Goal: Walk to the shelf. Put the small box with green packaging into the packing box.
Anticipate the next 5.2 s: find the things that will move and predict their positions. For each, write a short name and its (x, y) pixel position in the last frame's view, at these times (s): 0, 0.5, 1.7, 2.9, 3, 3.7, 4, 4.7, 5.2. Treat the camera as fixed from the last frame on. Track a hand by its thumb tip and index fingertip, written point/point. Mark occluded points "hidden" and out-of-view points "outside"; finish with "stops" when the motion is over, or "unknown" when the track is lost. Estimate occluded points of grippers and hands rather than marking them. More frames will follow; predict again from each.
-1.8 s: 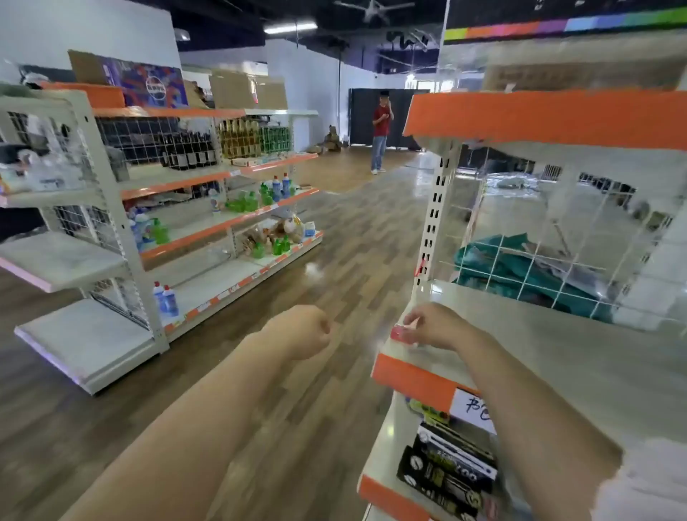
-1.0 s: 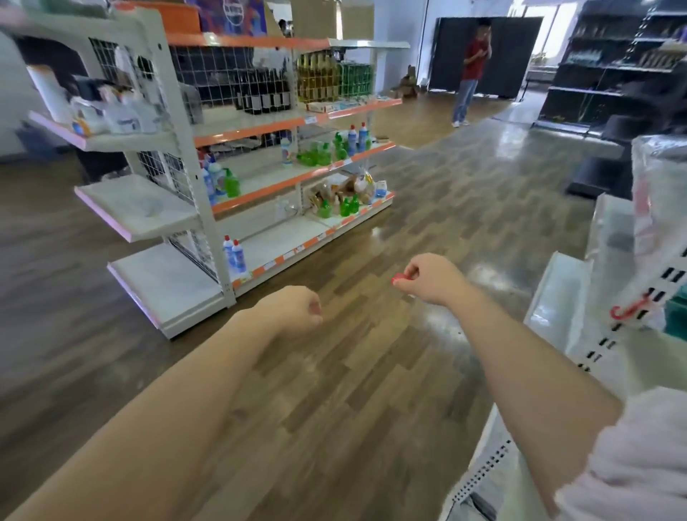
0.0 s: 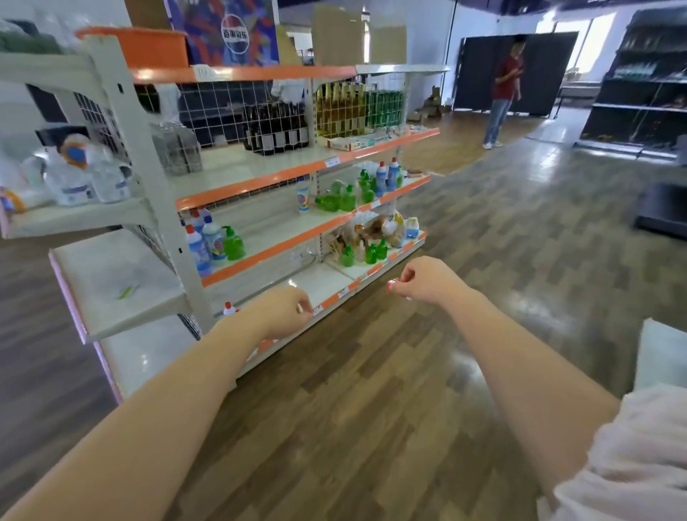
small red-sleeved eraser: (392, 284) (386, 220) (406, 147) (402, 131) (402, 129) (401, 135) stops
left hand: (311, 309)/(313, 309) (329, 229)/(330, 234) (375, 149)/(374, 152) (383, 128)/(383, 129) (385, 126)/(384, 128) (386, 126)/(385, 127) (386, 127)/(385, 128) (390, 133)/(385, 133) (390, 134)/(387, 135)
right hand: (390, 283)/(407, 292) (380, 218)/(392, 220) (403, 143)/(407, 143) (402, 126)/(404, 128) (403, 124)/(405, 125) (399, 123)/(399, 124) (399, 122)/(397, 122) (405, 127)/(402, 129) (402, 128)/(400, 130)

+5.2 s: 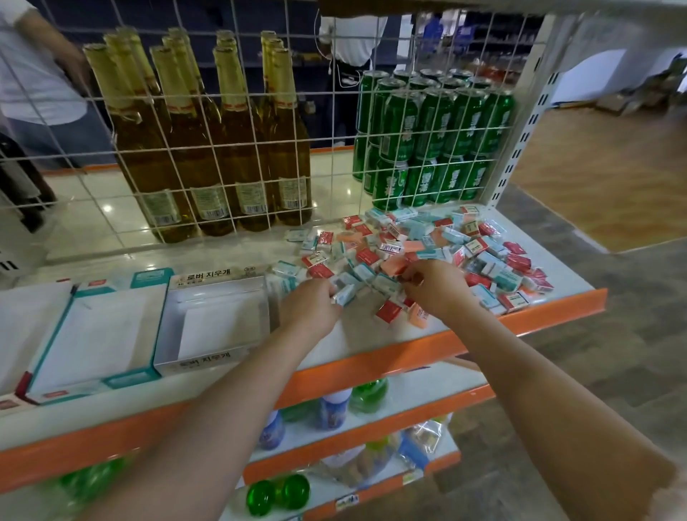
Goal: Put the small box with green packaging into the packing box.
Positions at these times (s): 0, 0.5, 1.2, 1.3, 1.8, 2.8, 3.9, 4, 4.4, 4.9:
small green-and-white boxed eraser: (343, 294) (333, 273) (326, 296) (325, 300) (325, 322) (318, 306) (293, 294) (293, 294) (299, 291) (290, 287)
small green-and-white boxed eraser: hidden hidden (381, 273) (369, 275) (381, 297) (374, 295) (348, 297) (347, 294) (344, 290) (341, 280)
left hand: (337, 298)/(333, 288) (322, 275)/(325, 277) (319, 288)/(320, 291) (318, 294)/(319, 297) (318, 319)/(318, 300) (315, 294)/(319, 282) (274, 298)/(278, 275) (273, 297)/(277, 274) (276, 288)/(281, 274) (265, 286)/(271, 271)
right hand: (411, 282)/(404, 278) (390, 287)/(394, 282) (383, 276)/(387, 268) (383, 274)/(378, 270) (402, 295)/(381, 279) (392, 293)/(378, 282) (350, 292)/(354, 299) (356, 299)/(352, 297) (362, 280)/(353, 272) (360, 272)/(345, 267)

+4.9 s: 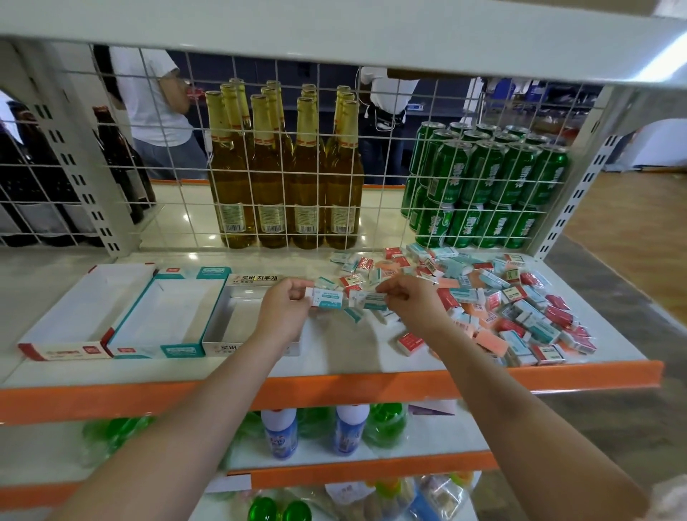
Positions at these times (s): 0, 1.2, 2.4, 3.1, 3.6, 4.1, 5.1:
small green-and-white boxed eraser: (326, 299) (170, 287) (177, 290) stops
small green-and-white boxed eraser: (372, 301) (191, 287) (197, 290) (193, 290) (196, 294) (196, 293) (203, 293)
left hand: (305, 294)/(312, 282) (166, 275)/(169, 270) (179, 290)/(185, 273) (180, 282)/(191, 274) (181, 291)/(186, 281) (176, 294)/(183, 289) (215, 274)/(225, 260)
right hand: (391, 296)/(378, 290) (210, 277)/(210, 276) (201, 290)/(207, 265) (206, 276)/(210, 263) (202, 294)/(209, 291) (204, 290)/(211, 290) (267, 271)/(269, 256)

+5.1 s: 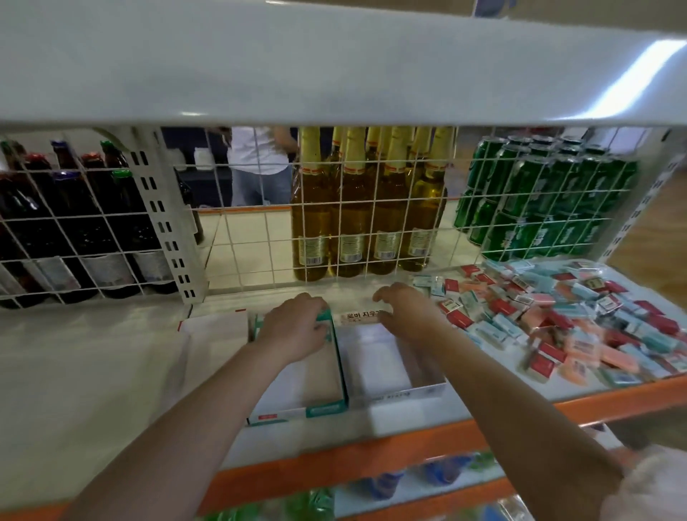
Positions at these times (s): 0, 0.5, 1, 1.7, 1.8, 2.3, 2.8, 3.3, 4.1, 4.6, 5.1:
small green-and-white boxed eraser: (474, 339) (474, 339) (453, 330) (477, 338) (481, 341) (486, 325) (456, 335) (352, 335) (282, 356) (280, 356) (285, 350)
small green-and-white boxed eraser: (493, 334) (493, 334) (500, 331) (523, 322) (526, 324) (526, 325) (497, 333) (402, 327) (313, 347) (306, 352) (304, 348)
left hand: (328, 317)/(328, 299) (433, 324)/(429, 309) (445, 337)/(430, 322) (459, 344)/(452, 335) (462, 345)/(455, 334) (453, 319)/(452, 315) (414, 322)/(425, 314) (317, 323)/(322, 314) (267, 341)/(270, 332) (278, 353)/(279, 344) (279, 349)/(280, 340)
right hand: (378, 308)/(371, 290) (474, 335)/(478, 332) (494, 334)/(492, 324) (522, 329)/(517, 315) (525, 329)/(520, 316) (536, 327)/(524, 314) (508, 334)/(498, 319) (413, 321)/(405, 310) (324, 330)/(323, 325) (312, 341)/(310, 338) (307, 342)/(309, 335)

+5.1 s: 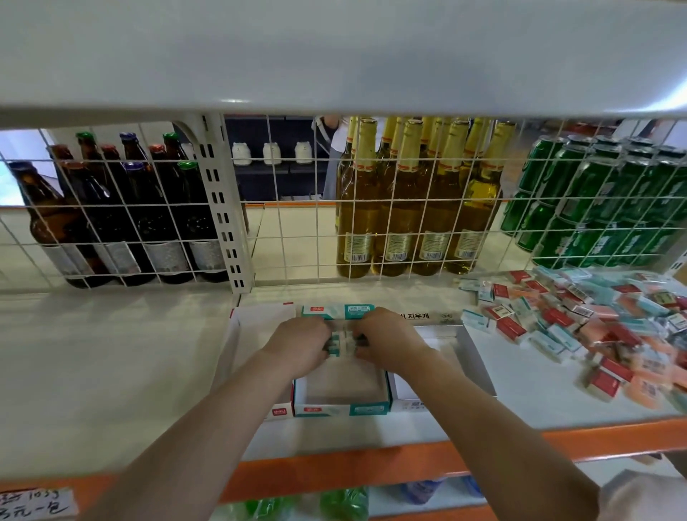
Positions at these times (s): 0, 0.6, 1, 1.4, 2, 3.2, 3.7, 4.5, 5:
small green-and-white boxed eraser: (476, 320) (476, 320) (476, 320) (485, 322) (510, 357) (516, 348) (509, 339) (512, 366) (529, 343)
small green-and-white boxed eraser: hidden hidden hidden (546, 341) (548, 348) (550, 367) (546, 367) (574, 350) (574, 337)
left hand: (328, 344)/(327, 335) (375, 316)/(375, 305) (475, 312)/(467, 298) (482, 325)/(474, 322) (504, 358)/(500, 354) (508, 342)/(505, 343) (496, 324)/(498, 320) (495, 358)/(506, 349) (530, 343)/(515, 337)
right hand: (355, 339)/(356, 333) (429, 311)/(420, 300) (539, 322)/(527, 316) (559, 337)/(557, 340) (559, 354)/(556, 357) (565, 369)/(562, 365) (564, 372)/(554, 365) (586, 360)/(569, 322) (581, 340)/(577, 331)

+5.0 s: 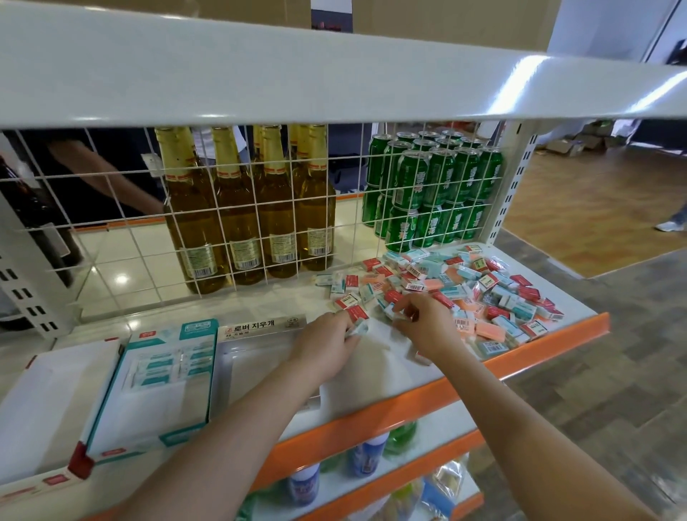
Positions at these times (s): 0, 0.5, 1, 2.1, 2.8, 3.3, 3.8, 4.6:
small green-and-white boxed eraser: (357, 328) (349, 316) (312, 316) (145, 391) (150, 395) (157, 392) (155, 394) (151, 395)
small green-and-white boxed eraser: (395, 314) (384, 311) (358, 311) (190, 377) (189, 384) stops
left hand: (357, 328)/(348, 324) (331, 316)/(337, 307) (292, 314)/(301, 302) (129, 375)/(142, 365) (146, 395)/(153, 383) (156, 391)/(163, 376) (239, 333)/(248, 321) (341, 313)/(342, 303)
right hand: (399, 316)/(397, 308) (408, 312)/(394, 299) (379, 311)/(368, 302) (202, 357)/(202, 358) (182, 388)/(190, 367) (183, 381)/(191, 365) (304, 328)/(303, 319) (398, 311)/(400, 304)

